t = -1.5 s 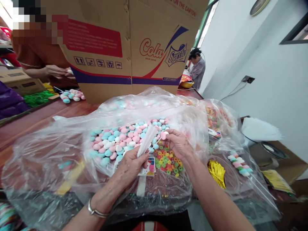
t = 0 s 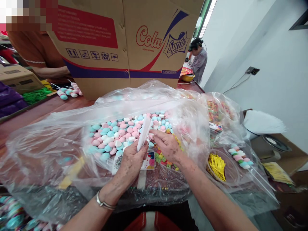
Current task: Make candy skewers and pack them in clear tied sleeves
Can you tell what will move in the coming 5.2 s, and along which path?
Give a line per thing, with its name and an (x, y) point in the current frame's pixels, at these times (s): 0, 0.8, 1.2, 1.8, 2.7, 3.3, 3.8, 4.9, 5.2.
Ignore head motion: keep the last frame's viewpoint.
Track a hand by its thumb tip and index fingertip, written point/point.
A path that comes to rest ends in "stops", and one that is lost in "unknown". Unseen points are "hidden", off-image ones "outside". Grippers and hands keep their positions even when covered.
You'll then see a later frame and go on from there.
bundle of white sticks: (143, 135) (130, 136) (131, 137) (133, 137) (144, 143) (144, 142) (145, 134) (125, 139) (127, 140)
marshmallow and gummy skewer: (150, 138) (139, 142) (139, 142) (141, 142) (150, 147) (150, 145) (152, 139) (138, 143) (139, 144)
pink marshmallow: (150, 137) (139, 142) (139, 142) (141, 142) (150, 148) (149, 146) (152, 139) (136, 144) (138, 145)
yellow gummy ring: hidden hidden hidden hidden (160, 134) (158, 134) (156, 133) (140, 138) (141, 139)
left hand: (148, 145)/(147, 150) (139, 148)/(137, 155) (138, 149)/(136, 158) (140, 148)/(138, 156) (147, 154)/(144, 160) (147, 150)/(145, 157) (151, 145)/(149, 150) (135, 150)/(134, 154) (136, 152)/(135, 153)
right hand: (153, 137)/(145, 132) (162, 143)/(160, 144) (160, 145)/(158, 149) (155, 144)/(153, 146) (160, 134)/(159, 132) (159, 137)/(158, 133) (158, 135)/(154, 132) (154, 146)/(150, 144) (155, 151)/(152, 147)

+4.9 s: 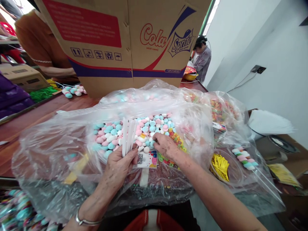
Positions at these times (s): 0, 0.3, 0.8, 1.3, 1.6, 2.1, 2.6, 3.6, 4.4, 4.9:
bundle of white sticks: (128, 137) (131, 138) (144, 145) (145, 144) (145, 145) (143, 144) (143, 140) (134, 138) (136, 138) (145, 142)
marshmallow and gummy skewer: (141, 141) (142, 142) (149, 147) (151, 146) (152, 145) (152, 145) (150, 145) (146, 141) (146, 142) (151, 146)
pink marshmallow: (140, 142) (141, 143) (148, 148) (150, 148) (151, 148) (151, 148) (149, 147) (144, 145) (144, 146) (148, 150)
yellow gummy ring: (143, 137) (144, 137) (152, 144) (153, 145) (154, 144) (155, 143) (151, 143) (147, 140) (147, 141) (151, 146)
blue and white marshmallow: hidden (155, 146) (160, 136) (159, 137) (159, 135) (158, 136) (152, 140) (148, 136) (149, 137) (154, 142)
left hand: (138, 148)/(137, 152) (139, 150)/(138, 151) (145, 154)/(144, 161) (146, 153)/(145, 160) (148, 154)/(148, 157) (149, 154)/(149, 158) (150, 150)/(148, 157) (143, 148)/(141, 161) (143, 148)/(140, 161) (146, 153)/(146, 158)
right hand: (156, 144)/(152, 142) (158, 150)/(155, 146) (159, 138)/(160, 135) (161, 139)/(158, 134) (161, 138)/(158, 132) (162, 141)/(156, 134) (156, 145)/(149, 139) (165, 139)/(161, 140) (160, 148)/(155, 146) (161, 138)/(158, 134)

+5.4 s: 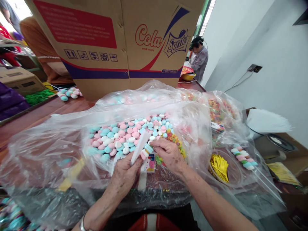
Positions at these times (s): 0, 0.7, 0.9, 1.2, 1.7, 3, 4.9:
bundle of white sticks: (140, 148) (124, 144) (124, 143) (126, 144) (135, 145) (138, 146) hidden
marshmallow and gummy skewer: (147, 151) (138, 143) (138, 144) (139, 143) (145, 145) (149, 145) (250, 144)
pink marshmallow: (144, 154) (135, 149) (135, 149) (136, 148) (142, 150) (144, 152) hidden
yellow gummy ring: (147, 151) (138, 144) (137, 144) (139, 144) (144, 146) (147, 148) hidden
blue and white marshmallow: (149, 148) (140, 140) (140, 140) (141, 139) (146, 142) (150, 144) hidden
green gummy ring: (152, 145) (142, 135) (141, 135) (143, 135) (149, 138) (153, 140) hidden
left hand: (144, 157)/(139, 169) (135, 153)/(132, 165) (134, 152)/(132, 164) (135, 153)/(132, 164) (140, 156)/(136, 166) (142, 156)/(140, 165) unknown
right hand: (155, 148)/(149, 145) (160, 138)/(157, 138) (159, 133)/(159, 135) (156, 135)/(154, 135) (156, 134)/(155, 131) (157, 138)/(154, 133) (246, 144)/(241, 138)

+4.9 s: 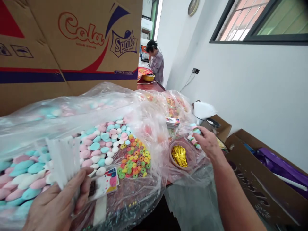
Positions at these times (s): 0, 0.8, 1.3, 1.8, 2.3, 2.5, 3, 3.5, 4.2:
bundle of white sticks: hidden (58, 169) (56, 173) (61, 172) (57, 174) (62, 174) (67, 173) (68, 173) (88, 175)
marshmallow and gummy skewer: (195, 133) (190, 145) stops
right hand: (193, 134)/(191, 129) (130, 153)/(125, 156) (115, 162)/(110, 161) (116, 150)/(111, 150) (125, 156)/(119, 158) (126, 149)/(121, 150) (124, 160)/(118, 163) (124, 160)/(123, 162) (119, 157)/(119, 154)

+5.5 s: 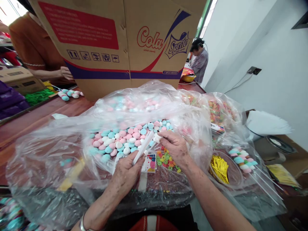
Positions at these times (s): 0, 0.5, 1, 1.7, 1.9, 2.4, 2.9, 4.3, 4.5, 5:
bundle of white sticks: (143, 148) (144, 144) (138, 133) (133, 139) (134, 139) (137, 143) (147, 150) (137, 146) (137, 144) (138, 149)
white marshmallow skewer: (155, 139) (153, 138) (146, 138) (141, 144) (142, 144) (144, 146) (151, 152) (145, 148) (145, 148) (146, 152)
large clear plastic candy bag: (130, 135) (130, 135) (130, 135) (130, 135) (130, 135) (130, 135) (130, 135) (141, 132) (142, 135) (137, 139)
left hand: (145, 157)/(144, 162) (148, 155)/(148, 159) (144, 145)/(142, 155) (139, 150)/(136, 162) (140, 151)/(136, 163) (141, 154)/(140, 162) (147, 157)/(148, 162) (143, 155)/(140, 161) (144, 155)/(140, 164) (146, 161)/(142, 165)
right hand: (161, 139)/(157, 135) (158, 138)/(154, 133) (163, 139)/(158, 136) (165, 140)/(165, 142) (164, 140)/(162, 140) (165, 143)/(160, 143) (163, 138)/(161, 138) (214, 130)/(218, 127) (215, 134)/(218, 131) (175, 151)/(173, 153)

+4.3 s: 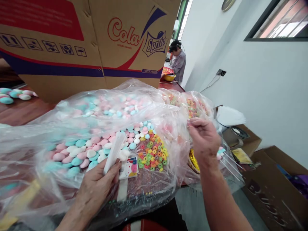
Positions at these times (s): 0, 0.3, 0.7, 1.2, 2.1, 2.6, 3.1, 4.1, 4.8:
bundle of white sticks: (115, 153) (113, 152) (114, 157) (106, 158) (111, 153) (110, 151) (111, 155) (121, 160) (122, 160)
white marshmallow skewer: (124, 155) (123, 155) (125, 159) (119, 159) (124, 155) (122, 153) (122, 157) (128, 160) (130, 161)
large clear plastic candy bag: (106, 141) (108, 144) (107, 147) (107, 147) (112, 139) (109, 140) (105, 143) stops
left hand: (122, 163)/(119, 169) (122, 162)/(119, 173) (124, 169)/(120, 174) (124, 169)/(117, 174) (127, 164)/(119, 178) (123, 162)/(118, 175) (121, 166)/(117, 178) (123, 170)/(121, 180) (126, 170)/(120, 183)
right hand: (190, 127)/(193, 125) (190, 131)/(193, 128) (157, 152)/(154, 155) (160, 153)/(158, 157) (178, 128)/(174, 129) (182, 119)/(179, 116) (144, 146)/(139, 146) (138, 148)/(138, 145) (142, 148)/(138, 145)

